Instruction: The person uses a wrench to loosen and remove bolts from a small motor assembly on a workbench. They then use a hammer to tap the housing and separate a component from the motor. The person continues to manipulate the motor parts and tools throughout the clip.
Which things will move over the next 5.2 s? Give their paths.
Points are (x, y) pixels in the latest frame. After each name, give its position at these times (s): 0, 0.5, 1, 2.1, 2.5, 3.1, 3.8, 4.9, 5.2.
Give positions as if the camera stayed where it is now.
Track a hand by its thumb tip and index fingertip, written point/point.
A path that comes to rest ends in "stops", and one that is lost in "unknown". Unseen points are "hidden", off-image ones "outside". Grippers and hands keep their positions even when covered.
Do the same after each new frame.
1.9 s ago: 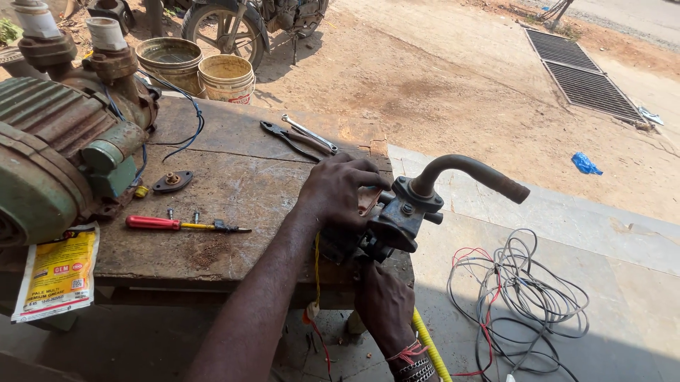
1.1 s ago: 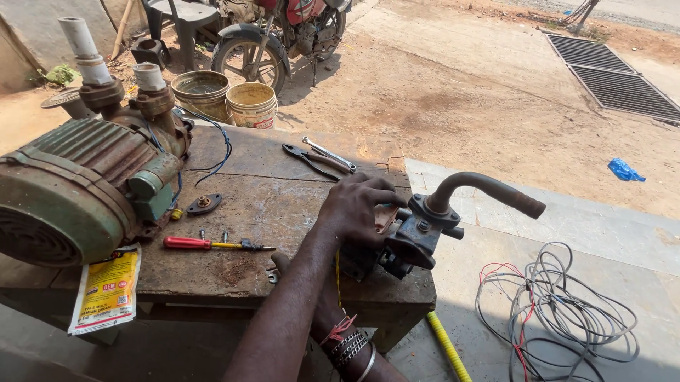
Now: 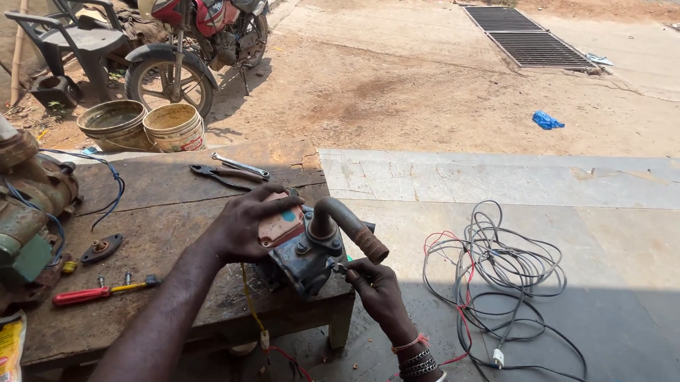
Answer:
small pump motor with curved pipe: (299, 255) (303, 253) (306, 248) (317, 249) (316, 252) stops
small steel wrench: (342, 270) (342, 265) (345, 258) (347, 266) (350, 266) (368, 248) (349, 264) (348, 262) (340, 260)
left hand: (288, 247)/(302, 200) (288, 243)/(304, 198) (317, 215)/(306, 192) (327, 233)/(316, 207) (328, 234)/(315, 209) (328, 230)/(312, 205) stops
right hand: (349, 271)/(344, 267) (348, 265)/(346, 260) (346, 262)/(341, 259) (350, 268)/(339, 259) (354, 265)/(341, 260) (370, 254)/(374, 248) (354, 263)/(350, 262) (350, 258)/(345, 254) (363, 264)/(347, 265)

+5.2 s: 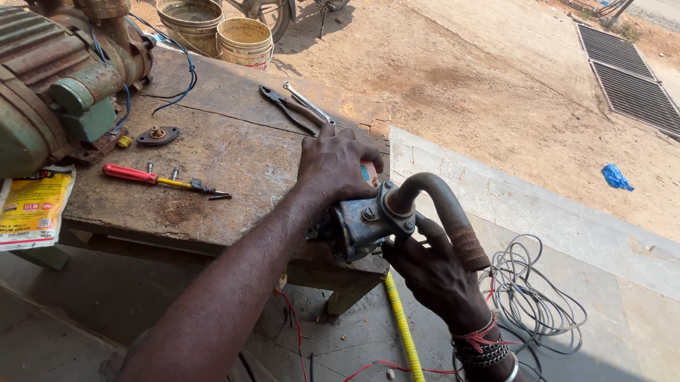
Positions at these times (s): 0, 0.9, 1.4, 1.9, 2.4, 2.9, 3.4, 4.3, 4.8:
small steel wrench: (387, 242) (387, 241) (381, 244) (384, 253) (392, 258) (390, 252) (387, 241) (387, 253) (386, 243)
right hand: (408, 255)/(393, 249) (409, 255)/(392, 249) (379, 247)/(376, 257) (379, 249)/(384, 250) (386, 250)/(390, 250) (382, 248)/(390, 249) (384, 239)/(383, 251) (375, 254)/(390, 248) (380, 245)/(379, 253)

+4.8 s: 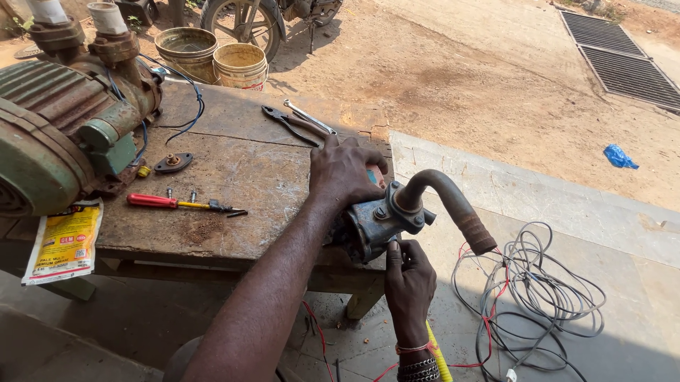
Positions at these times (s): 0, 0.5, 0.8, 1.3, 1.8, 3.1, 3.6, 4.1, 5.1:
small pump motor with curved pipe: (371, 220) (371, 219) (372, 220) (371, 220) (373, 218) (351, 227) (357, 227) (359, 227) (362, 228)
small steel wrench: (397, 242) (398, 239) (398, 239) (405, 254) hidden (342, 282) (343, 278) (350, 281) (349, 280)
dark bolt: hidden hidden hidden hidden (327, 311) (282, 202) stops
left hand: (392, 200)/(380, 169) (393, 202)/(380, 171) (391, 199)/(381, 172) (389, 200)/(380, 170) (392, 201)/(382, 171) (386, 224)/(392, 189) (387, 220)/(395, 188) (391, 222)/(397, 189) (394, 223)/(398, 188)
right hand: (392, 244)/(392, 252) (394, 243)/(389, 254) (394, 244)/(388, 258) (398, 245)/(400, 247) (336, 317)/(340, 313) (342, 290)/(335, 285) (338, 284)/(331, 280) (354, 285)/(350, 280) (348, 281)/(342, 282)

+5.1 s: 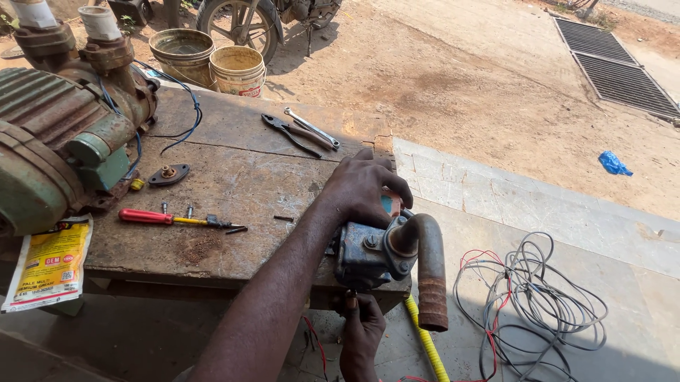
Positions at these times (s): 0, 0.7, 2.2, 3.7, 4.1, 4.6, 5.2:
small steel wrench: (352, 296) (321, 306) (338, 304) (332, 300) stops
right hand: (351, 297)/(344, 298) (339, 299)/(328, 295) (348, 298)/(339, 304) (345, 301)/(329, 295) (345, 301)/(329, 296) (345, 304)/(313, 307) (346, 300)/(317, 315)

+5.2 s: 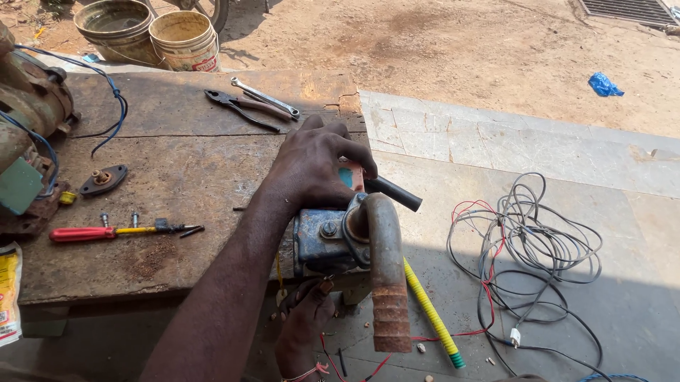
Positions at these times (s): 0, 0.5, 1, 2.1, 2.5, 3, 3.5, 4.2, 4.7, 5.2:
small pump motor with curved pipe: (327, 231) (365, 222) (365, 218) (368, 217) (376, 223) (372, 218) (371, 214) (379, 219) (375, 215) (374, 212)
small steel wrench: (316, 285) (376, 273) (387, 266) (387, 260) (387, 257) (388, 255) (398, 262) (392, 255) (369, 296) (395, 257)
left hand: (371, 216)/(367, 176) (378, 193)/(333, 155) (371, 189)/(302, 156) (370, 193)/(304, 163) (382, 190)/(307, 158) (368, 196)/(307, 156) (376, 193)/(304, 158) (385, 195)/(311, 150) (382, 191)/(307, 156) (379, 191)/(308, 154)
right hand: (330, 279)/(303, 298) (377, 279)/(367, 281) (395, 274)/(393, 270) (371, 280)/(387, 258) (376, 277)/(385, 262) (362, 284)/(391, 258) (405, 271)/(405, 268) (385, 276)/(396, 277) (364, 314)/(372, 315) (399, 264)/(409, 271)

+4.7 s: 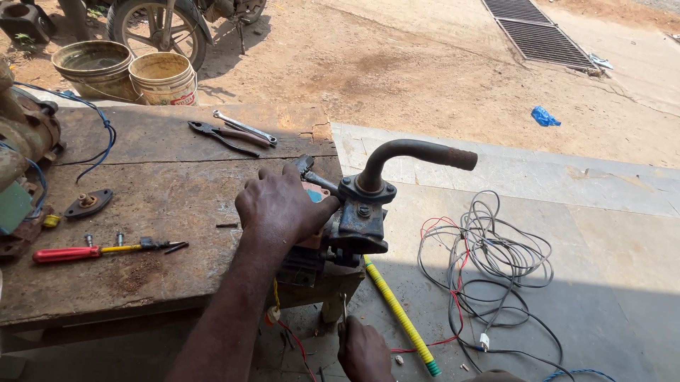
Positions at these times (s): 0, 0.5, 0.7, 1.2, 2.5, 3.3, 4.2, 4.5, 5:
small pump motor with curved pipe: (343, 225) (342, 223) (343, 223) (343, 222) (324, 223) stops
small steel wrench: (344, 310) (364, 265) (357, 270) (381, 294) (357, 269) stops
left hand: (348, 203)/(282, 176) (345, 203)/(283, 175) (347, 205)/(284, 174) (344, 207)/(284, 175) (324, 207)/(294, 163) stops
right hand: (340, 327)/(348, 328) (367, 270)/(377, 277) (356, 289)/(364, 294) (372, 306)/(370, 299) (344, 270)/(347, 259) (345, 265)/(350, 260) (340, 266)/(348, 255) (343, 266)/(351, 257) (347, 264)/(345, 268)

